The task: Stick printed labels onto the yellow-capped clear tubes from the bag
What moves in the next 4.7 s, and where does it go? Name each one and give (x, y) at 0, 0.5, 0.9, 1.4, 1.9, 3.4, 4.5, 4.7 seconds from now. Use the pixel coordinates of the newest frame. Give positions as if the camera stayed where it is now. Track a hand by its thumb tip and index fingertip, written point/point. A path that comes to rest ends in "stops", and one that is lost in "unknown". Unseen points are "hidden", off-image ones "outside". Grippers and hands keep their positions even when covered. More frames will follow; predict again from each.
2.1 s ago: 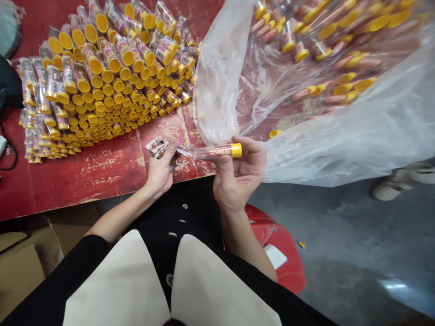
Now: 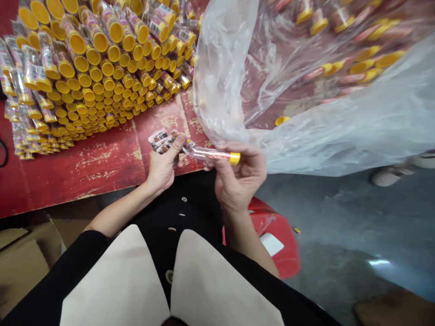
bunch of printed labels: (162, 143) (168, 145) (166, 144) (165, 144) (149, 141) (154, 127) (157, 133) (155, 136)
yellow-capped clear tube: (215, 156) (195, 155) (220, 153) (191, 151) (171, 142) hidden hidden hidden
yellow-capped clear tube: hidden hidden hidden hidden hidden hidden (204, 136) (211, 148)
left hand: (187, 131)/(178, 139) (190, 134)/(183, 147) (190, 132)/(183, 143) (191, 138)/(186, 144) (171, 133)/(169, 141) (163, 111)/(161, 116) (176, 117)/(168, 128) (172, 119)/(166, 131)
right hand: (219, 161)/(230, 150) (189, 165)/(184, 156) (223, 156)/(229, 143) (204, 166)/(208, 145) (183, 152)/(181, 139) outside (210, 131)/(203, 120) (201, 152)/(214, 124)

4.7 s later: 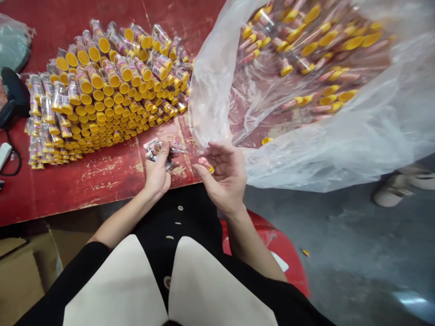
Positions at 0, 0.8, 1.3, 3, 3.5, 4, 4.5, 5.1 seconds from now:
yellow-capped clear tube: (204, 163) (200, 160) (188, 159) hidden hidden hidden hidden hidden
yellow-capped clear tube: hidden hidden hidden (308, 98) (187, 144) (181, 162) (180, 163) (183, 172)
left hand: (171, 138)/(167, 147) (181, 149)/(173, 147) (188, 158)/(179, 153) (168, 137)/(168, 138) (165, 141)/(159, 150) (167, 142)/(160, 149) (166, 142)/(160, 149) (163, 143)/(159, 149)
right hand: (196, 165)/(206, 144) (204, 171)/(208, 159) (202, 172)/(203, 155) (276, 108)/(268, 115) (182, 150)/(179, 151) (179, 172)/(179, 155) (181, 173)/(179, 155) (181, 180)/(177, 160)

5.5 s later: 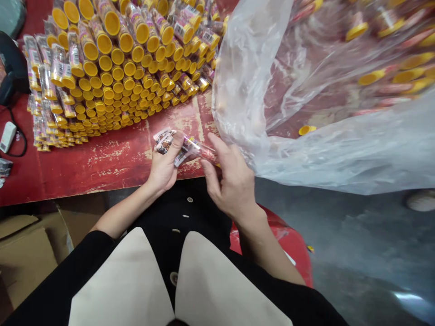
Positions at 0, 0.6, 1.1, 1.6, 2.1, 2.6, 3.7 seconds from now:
bunch of printed labels: (167, 143) (172, 145) (164, 144) (125, 144) (142, 140) (177, 133) (166, 145)
yellow-capped clear tube: (202, 151) (197, 148) (188, 144) (69, 6) hidden hidden hidden
left hand: (184, 130)/(179, 137) (198, 147)/(189, 146) (193, 147)/(183, 141) (124, 128)/(130, 125) (153, 126)/(150, 132) (193, 118)/(180, 126) (180, 125)/(176, 135)
right hand: (203, 164)/(207, 135) (197, 170)/(202, 144) (199, 158)/(194, 147) (80, 30)/(77, 15) (336, 8)/(329, 15) unknown

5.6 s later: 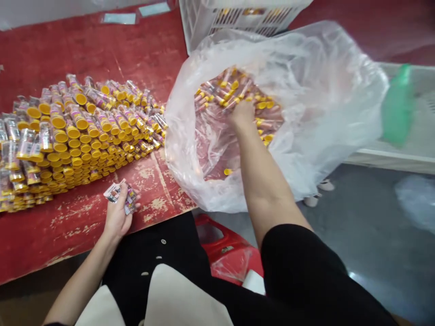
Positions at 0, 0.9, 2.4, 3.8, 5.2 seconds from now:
bunch of printed labels: (121, 196) (127, 198) (141, 204) (141, 184) (142, 198)
yellow-capped clear tube: hidden (165, 191) (162, 200) hidden hidden
yellow-capped clear tube: hidden hidden hidden (248, 137) (186, 207)
left hand: (129, 181)/(129, 186) (137, 183)/(137, 193) (169, 204)/(160, 189) (155, 171)/(148, 175) (154, 184)/(149, 189)

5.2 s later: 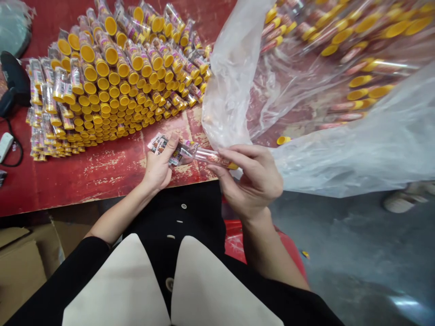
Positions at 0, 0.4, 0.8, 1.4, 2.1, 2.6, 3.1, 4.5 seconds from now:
bunch of printed labels: (165, 149) (163, 146) (164, 147) (168, 149) (173, 152) (176, 146) (178, 135) (162, 149)
yellow-capped clear tube: (216, 158) (232, 155) (218, 156) (197, 161) (196, 153) (195, 141) (213, 65) hidden
left hand: (181, 131)/(173, 141) (177, 128)/(169, 140) (182, 133)/(173, 143) (193, 147)/(185, 144) (203, 159)/(198, 140) (207, 152)/(197, 147) (187, 118)/(191, 119) (177, 131)/(169, 145)
right hand: (212, 166)/(221, 150) (227, 164)/(243, 150) (216, 162)/(225, 149) (205, 178)/(207, 164) (207, 165)/(216, 149) (206, 147)/(206, 142) (211, 75)/(210, 70) (222, 148)/(214, 136)

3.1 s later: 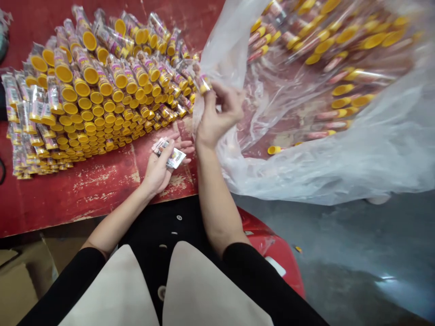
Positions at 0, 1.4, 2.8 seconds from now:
bunch of printed labels: (169, 153) (153, 170) (171, 178)
yellow-capped clear tube: hidden (219, 170) (190, 174)
left hand: (177, 138)/(181, 136) (167, 153)/(160, 164) (198, 182)/(188, 177)
right hand: (200, 90)/(198, 84) (215, 174)/(206, 159) (201, 185)/(203, 177)

